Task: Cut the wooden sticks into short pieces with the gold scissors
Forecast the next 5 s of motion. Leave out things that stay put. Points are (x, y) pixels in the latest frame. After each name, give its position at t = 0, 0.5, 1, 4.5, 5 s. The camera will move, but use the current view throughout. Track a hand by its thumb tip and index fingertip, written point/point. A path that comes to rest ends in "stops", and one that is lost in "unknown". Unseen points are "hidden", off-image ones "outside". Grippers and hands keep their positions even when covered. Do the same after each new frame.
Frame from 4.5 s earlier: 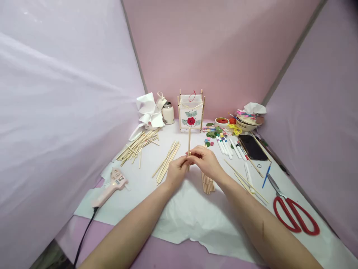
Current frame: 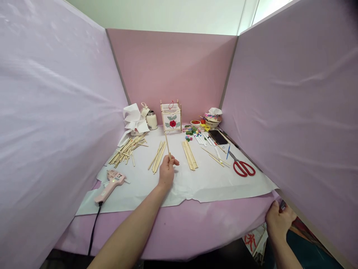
long wooden stick: (169, 152) (171, 152) (170, 152) (171, 152) (178, 159)
gold-handled scissors: hidden hidden hidden (298, 263) (220, 216)
left hand: (173, 159)/(175, 161) (174, 160)/(175, 159) (174, 160)/(175, 160) (176, 159)/(176, 158) (182, 160)/(181, 161)

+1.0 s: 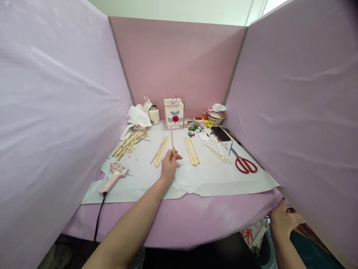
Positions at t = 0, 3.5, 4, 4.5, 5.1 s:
long wooden stick: (173, 146) (174, 146) (180, 154) (172, 151) (172, 145)
gold-handled scissors: hidden (295, 256) (223, 209) (183, 158) (187, 155)
left hand: (176, 154)/(178, 154) (179, 153)/(179, 152) (184, 154)/(184, 156) (177, 153)/(176, 155) (181, 154)/(181, 156)

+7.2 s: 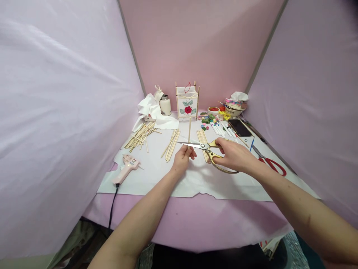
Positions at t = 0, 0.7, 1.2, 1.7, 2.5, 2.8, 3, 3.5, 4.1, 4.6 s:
long wooden stick: (189, 140) (191, 139) (191, 138) (199, 147) (203, 152) (203, 153) (206, 155) (208, 157) (203, 152) (202, 152)
gold-handled scissors: (208, 149) (210, 146) (210, 148) (221, 160) (224, 168) (225, 169) (229, 169) (231, 174) (222, 172) (218, 171)
left hand: (191, 149)/(193, 152) (192, 149)/(193, 151) (191, 146)/(194, 148) (197, 151)/(196, 159) (198, 157)/(197, 164) (201, 157)/(200, 165) (206, 159)/(202, 168) (206, 159)/(206, 169) (198, 156)/(198, 163) (198, 156)/(197, 162)
right hand: (214, 158)/(219, 151) (217, 154)/(219, 148) (217, 157)/(218, 151) (224, 169)/(228, 167) (223, 178)/(231, 178) (225, 179)/(234, 179) (232, 183)/(239, 182) (233, 187)/(239, 187) (222, 182)/(229, 185) (215, 182)/(221, 183)

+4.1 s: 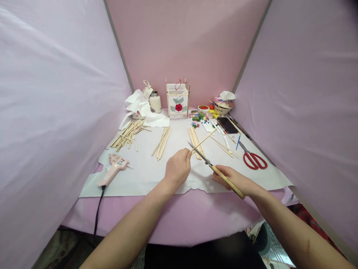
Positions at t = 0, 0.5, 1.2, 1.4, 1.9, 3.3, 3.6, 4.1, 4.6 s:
long wooden stick: (195, 149) (194, 148) (192, 154) (192, 155) (193, 150) (198, 152) stops
left hand: (190, 153)/(190, 160) (190, 152)/(189, 159) (192, 154)/(190, 162) (195, 160)/(190, 165) (188, 154)/(187, 158) (192, 157)/(193, 164) (196, 156)/(195, 166) (194, 158)/(192, 165) (197, 158)/(195, 167)

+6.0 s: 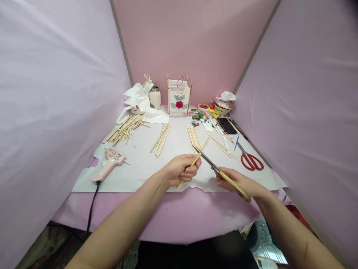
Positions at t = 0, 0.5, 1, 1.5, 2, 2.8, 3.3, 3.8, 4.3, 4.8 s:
long wooden stick: (199, 156) (205, 138) (200, 142) (194, 146) (197, 150) (199, 152) (198, 149) (198, 151) stops
gold-handled scissors: (219, 172) (218, 158) (212, 164) (206, 170) (215, 174) (216, 175) (213, 172) (212, 173) (216, 174) (218, 175)
left hand: (199, 162)/(198, 166) (182, 153)/(180, 157) (189, 156)/(183, 145) (189, 151)/(192, 153) (195, 155)/(197, 160) (197, 156)/(199, 162) (196, 154)/(197, 161) (194, 156)/(195, 163) (197, 156)/(198, 163) (197, 155)/(198, 164)
right hand: (218, 184)/(223, 183) (215, 168)/(221, 172) unknown

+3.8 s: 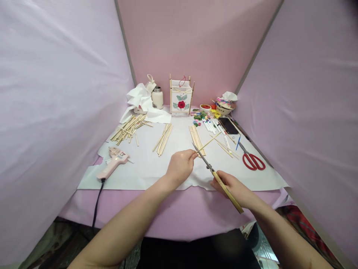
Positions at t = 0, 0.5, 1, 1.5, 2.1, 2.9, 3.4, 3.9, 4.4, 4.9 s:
long wooden stick: (200, 149) (202, 151) (202, 150) (200, 148) (203, 152) (204, 152) (205, 150) (208, 155) (203, 150) (202, 152)
gold-handled scissors: (214, 172) (218, 172) (220, 174) (215, 172) (222, 175) (220, 174) (220, 172) (225, 177) (220, 172) (224, 174)
left hand: (197, 154)/(197, 162) (200, 154)/(200, 161) (199, 153)/(201, 162) (194, 157)/(195, 159) (201, 155)/(203, 163) (203, 157)/(203, 166) (203, 155)/(203, 161) (204, 158)/(205, 167) (200, 156)/(200, 165) (198, 155)/(199, 162)
right hand: (212, 182)/(220, 186) (216, 182)/(224, 186) (217, 184)/(226, 186) (213, 182)/(222, 187) (221, 185)/(229, 189) (219, 186)/(227, 189) (219, 183)/(227, 187) (223, 188)/(229, 190) (218, 183)/(227, 186) (223, 187)/(229, 188)

